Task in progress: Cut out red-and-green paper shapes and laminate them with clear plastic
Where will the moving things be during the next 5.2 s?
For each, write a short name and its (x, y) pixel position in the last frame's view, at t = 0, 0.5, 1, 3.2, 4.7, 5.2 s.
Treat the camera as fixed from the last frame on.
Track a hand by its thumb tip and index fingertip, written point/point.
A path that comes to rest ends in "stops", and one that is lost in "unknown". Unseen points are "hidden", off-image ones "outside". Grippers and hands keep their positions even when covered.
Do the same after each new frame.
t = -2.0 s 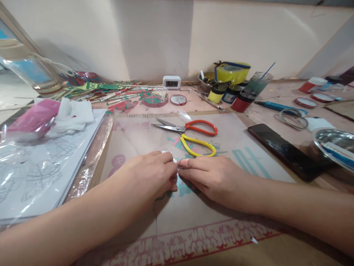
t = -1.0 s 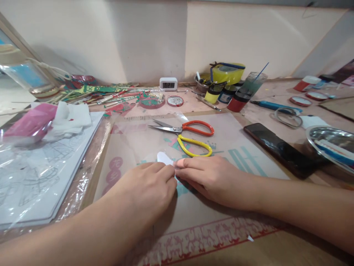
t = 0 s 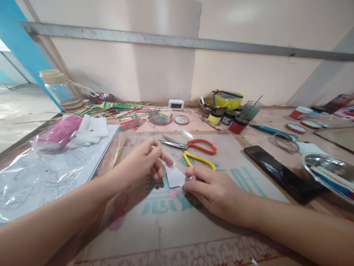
red-and-green paper shape with clear film: (175, 176) (174, 179) (180, 187) (186, 190) (186, 195) (182, 194)
left hand: (164, 148)/(162, 154) (165, 139)/(163, 147) (184, 163)/(185, 170) (184, 217)/(182, 196) (182, 199)/(192, 191) (173, 196)/(171, 195)
right hand: (193, 186)/(188, 195) (186, 190)/(184, 182) (193, 170)/(195, 176) unknown

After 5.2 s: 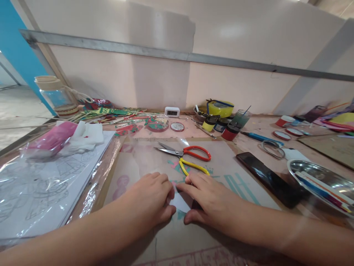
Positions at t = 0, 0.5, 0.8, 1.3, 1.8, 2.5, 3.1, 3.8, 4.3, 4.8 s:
red-and-green paper shape with clear film: (179, 202) (178, 203) (178, 203) (181, 203) (181, 204) (181, 181) (182, 177) (184, 188) (183, 194) (185, 189)
left hand: (170, 205)/(168, 203) (170, 204)/(170, 201) (171, 210)/(171, 198) (170, 207)/(170, 203) (172, 213)/(171, 208) (186, 197)/(182, 181) (176, 171)/(173, 178) (182, 180)/(177, 184) (183, 181)/(183, 180) (189, 180)/(189, 186)
right hand: (182, 223)/(178, 194) (182, 223)/(176, 194) (182, 223)/(175, 192) (182, 218)/(178, 199) (183, 225)/(179, 196) (187, 184)/(186, 193) (196, 170)/(183, 195) (189, 181)/(175, 171) (187, 184)/(187, 185) (184, 189)/(186, 192)

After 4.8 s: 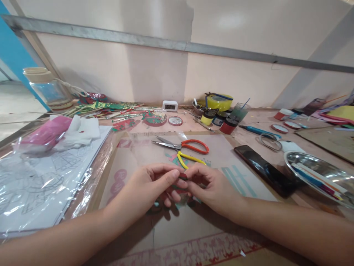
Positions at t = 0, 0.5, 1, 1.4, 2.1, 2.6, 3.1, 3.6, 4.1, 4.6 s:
red-and-green paper shape with clear film: (181, 181) (179, 182) (175, 166) (177, 162) (182, 177) (183, 180) (183, 177) (182, 178) (183, 180) (184, 180)
left hand: (186, 172)/(185, 178) (182, 174)/(183, 178) (171, 155)/(164, 171) (174, 170)/(172, 148) (186, 194)/(186, 188) (184, 188)/(189, 188) (186, 199)/(188, 196) (184, 195)/(186, 197) (177, 189)/(181, 194) (184, 197)/(188, 199)
right hand: (180, 182)/(183, 184) (180, 184)/(184, 186) (192, 172)/(185, 184) (186, 170)/(189, 179) (189, 171)/(189, 182) (190, 171)/(190, 184) (189, 172)/(191, 183) (188, 174)/(191, 184) (187, 177)/(191, 183) (187, 181)/(191, 183)

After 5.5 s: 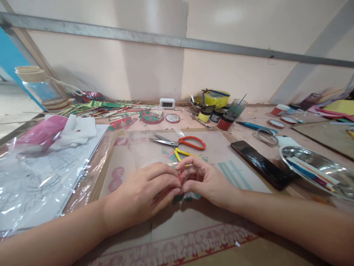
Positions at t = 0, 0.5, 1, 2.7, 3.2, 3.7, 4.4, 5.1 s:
red-and-green paper shape with clear film: (180, 179) (175, 179) (166, 166) (164, 160) (164, 160) (162, 159) stops
left hand: (177, 189)/(181, 191) (171, 177)/(172, 183) (147, 131)/(146, 143) (156, 156)/(158, 150) (155, 158)/(156, 149) (150, 153)/(153, 140) (155, 159)/(158, 145) (159, 157)/(160, 163)
right hand: (178, 191)/(176, 168) (175, 189)/(172, 165) (176, 180)/(176, 171) unknown

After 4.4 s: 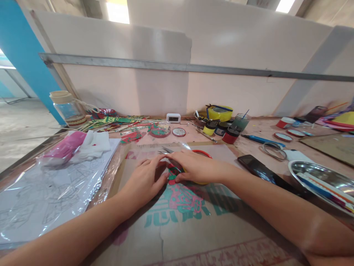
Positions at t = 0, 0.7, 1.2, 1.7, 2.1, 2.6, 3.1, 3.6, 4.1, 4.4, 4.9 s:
red-and-green paper shape with clear film: (172, 172) (172, 170) (153, 139) (164, 130) (151, 118) (149, 123) (166, 141) (177, 156) (160, 145) (151, 127) (150, 126)
scissors with red and yellow handles: (187, 156) (187, 156) (187, 160) (188, 160) (194, 145) (186, 165) (191, 169) (193, 166) (190, 166) stops
left hand: (166, 173)/(168, 158) (170, 171)/(171, 177) (156, 143)/(155, 150) (168, 135)/(168, 140) (155, 127)/(154, 127) (152, 128)/(150, 133) (171, 147)/(166, 151) (180, 161)/(177, 164) (168, 149)/(162, 155) (156, 132)/(148, 132) (152, 131)/(150, 136)
right hand: (172, 182)/(161, 158) (172, 162)/(168, 157) (192, 174)/(183, 163) (191, 167)/(184, 156) (181, 147)/(177, 143) (190, 175)/(171, 168) (192, 177)/(173, 170) (196, 175)/(174, 169) (188, 174)/(174, 167) (188, 180)/(174, 172) (190, 177)/(174, 170)

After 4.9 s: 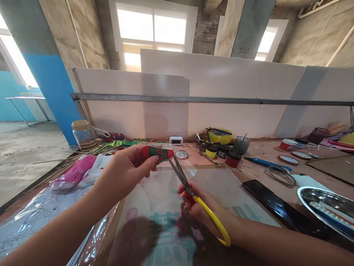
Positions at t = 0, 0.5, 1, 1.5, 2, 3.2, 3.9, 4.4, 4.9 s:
red-and-green paper shape with clear film: (158, 154) (164, 169) (163, 168) (165, 167) (166, 167) (163, 168) (161, 161) (164, 167) (164, 167)
left hand: (160, 159)/(158, 163) (164, 174)/(159, 180) (166, 172)/(158, 180) (168, 171)/(160, 180) (171, 171)/(164, 177) (166, 170)/(156, 181) (168, 165)/(163, 176) (173, 173)/(165, 189) (172, 174)/(162, 192)

